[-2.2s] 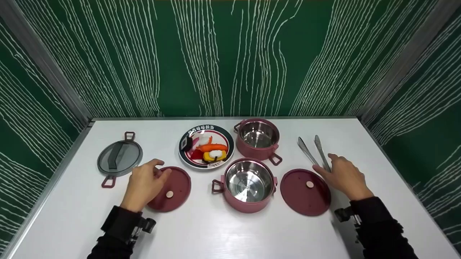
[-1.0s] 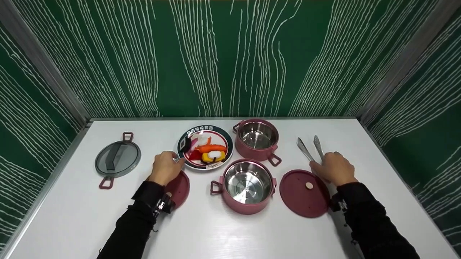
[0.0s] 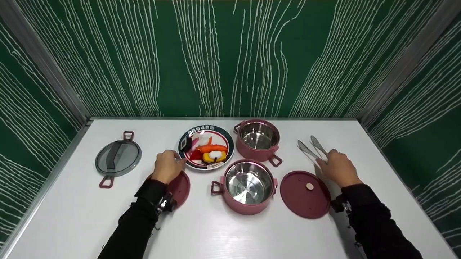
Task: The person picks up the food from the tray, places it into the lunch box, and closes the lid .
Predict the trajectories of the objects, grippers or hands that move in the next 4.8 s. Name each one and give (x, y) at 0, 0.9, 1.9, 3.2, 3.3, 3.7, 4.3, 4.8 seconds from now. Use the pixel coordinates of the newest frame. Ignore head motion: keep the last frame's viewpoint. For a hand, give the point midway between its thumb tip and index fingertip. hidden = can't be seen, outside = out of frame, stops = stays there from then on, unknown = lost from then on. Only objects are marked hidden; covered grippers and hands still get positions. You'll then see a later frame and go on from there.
metal tongs: (319, 153) (323, 143) (251, 146) (230, 155) stops
right hand: (333, 161) (333, 146) (264, 150) (248, 154) stops

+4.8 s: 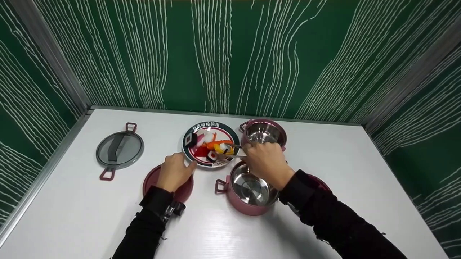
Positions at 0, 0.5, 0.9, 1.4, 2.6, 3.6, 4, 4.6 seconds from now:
metal tongs: (239, 153) (249, 148) (257, 152) (273, 167) (270, 185) (270, 166) (258, 152) (237, 143)
yellow egg sushi with black band: (224, 149) (226, 144) (232, 146) (243, 159) (244, 185) stops
right hand: (257, 154) (263, 153) (272, 156) (283, 169) (286, 186) (281, 167) (272, 157) (255, 145)

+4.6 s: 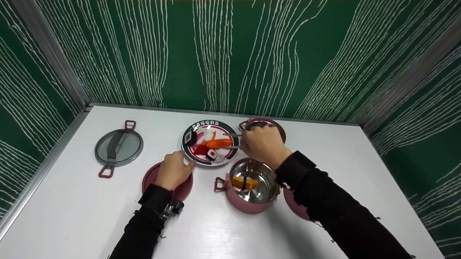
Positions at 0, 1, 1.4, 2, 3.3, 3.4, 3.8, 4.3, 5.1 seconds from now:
metal tongs: (237, 142) (230, 143) (229, 142) (231, 141) (241, 142) (241, 142) (248, 145) (258, 147) (272, 172)
orange salmon sushi: (219, 143) (218, 142) (218, 142) (220, 140) (228, 139) (228, 139) (230, 138) (236, 137) (249, 163)
left hand: (200, 158) (199, 157) (199, 157) (198, 155) (234, 169) (236, 170) (241, 176) (240, 177) (234, 176)
right hand: (255, 144) (248, 143) (248, 143) (249, 143) (254, 143) (254, 143) (259, 146) (269, 148) (285, 175)

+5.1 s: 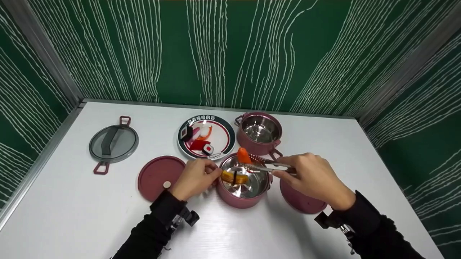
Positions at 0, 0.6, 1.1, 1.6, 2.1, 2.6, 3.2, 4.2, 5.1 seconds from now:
metal tongs: (268, 165) (261, 185) (257, 187) (257, 186) (261, 175) (256, 153) (229, 140) (220, 145) (237, 137)
orange salmon sushi: (245, 157) (240, 184) (237, 187) stops
maki roll with red center: (207, 149) (207, 149) (207, 149) (207, 149) (207, 149) (207, 149) (207, 149) (208, 149) (221, 140)
right hand: (281, 168) (273, 188) (271, 188) (271, 187) (274, 176) (269, 156) (245, 143) (235, 148) (249, 139)

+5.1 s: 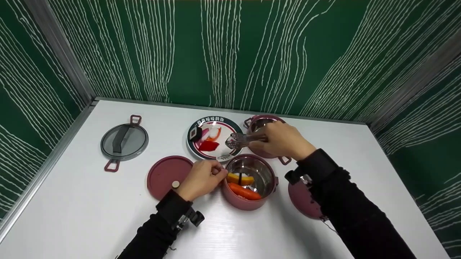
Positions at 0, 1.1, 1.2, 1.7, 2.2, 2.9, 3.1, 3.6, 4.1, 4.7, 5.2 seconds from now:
metal tongs: (246, 140) (276, 159) (276, 164) (274, 174) (271, 179) (269, 180) (269, 179) (275, 172) (268, 154) (237, 142) (228, 144)
maki roll with red center: (231, 142) (256, 161) (257, 166) (260, 179) (260, 184) stops
right hand: (259, 142) (286, 160) (288, 166) (288, 177) (289, 182) (287, 182) (288, 182) (290, 176) (281, 158) (250, 143) (240, 144)

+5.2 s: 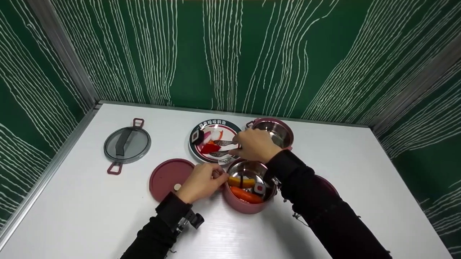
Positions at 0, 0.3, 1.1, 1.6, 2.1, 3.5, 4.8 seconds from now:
metal tongs: (230, 147) (228, 148) (228, 149) (230, 150) (244, 144) (275, 171) (274, 175)
red tuna sushi: (210, 148) (210, 148) (210, 149) (211, 150) (223, 142) (252, 168) (250, 174)
right hand: (241, 147) (240, 148) (240, 150) (243, 150) (257, 147) (291, 174) (288, 179)

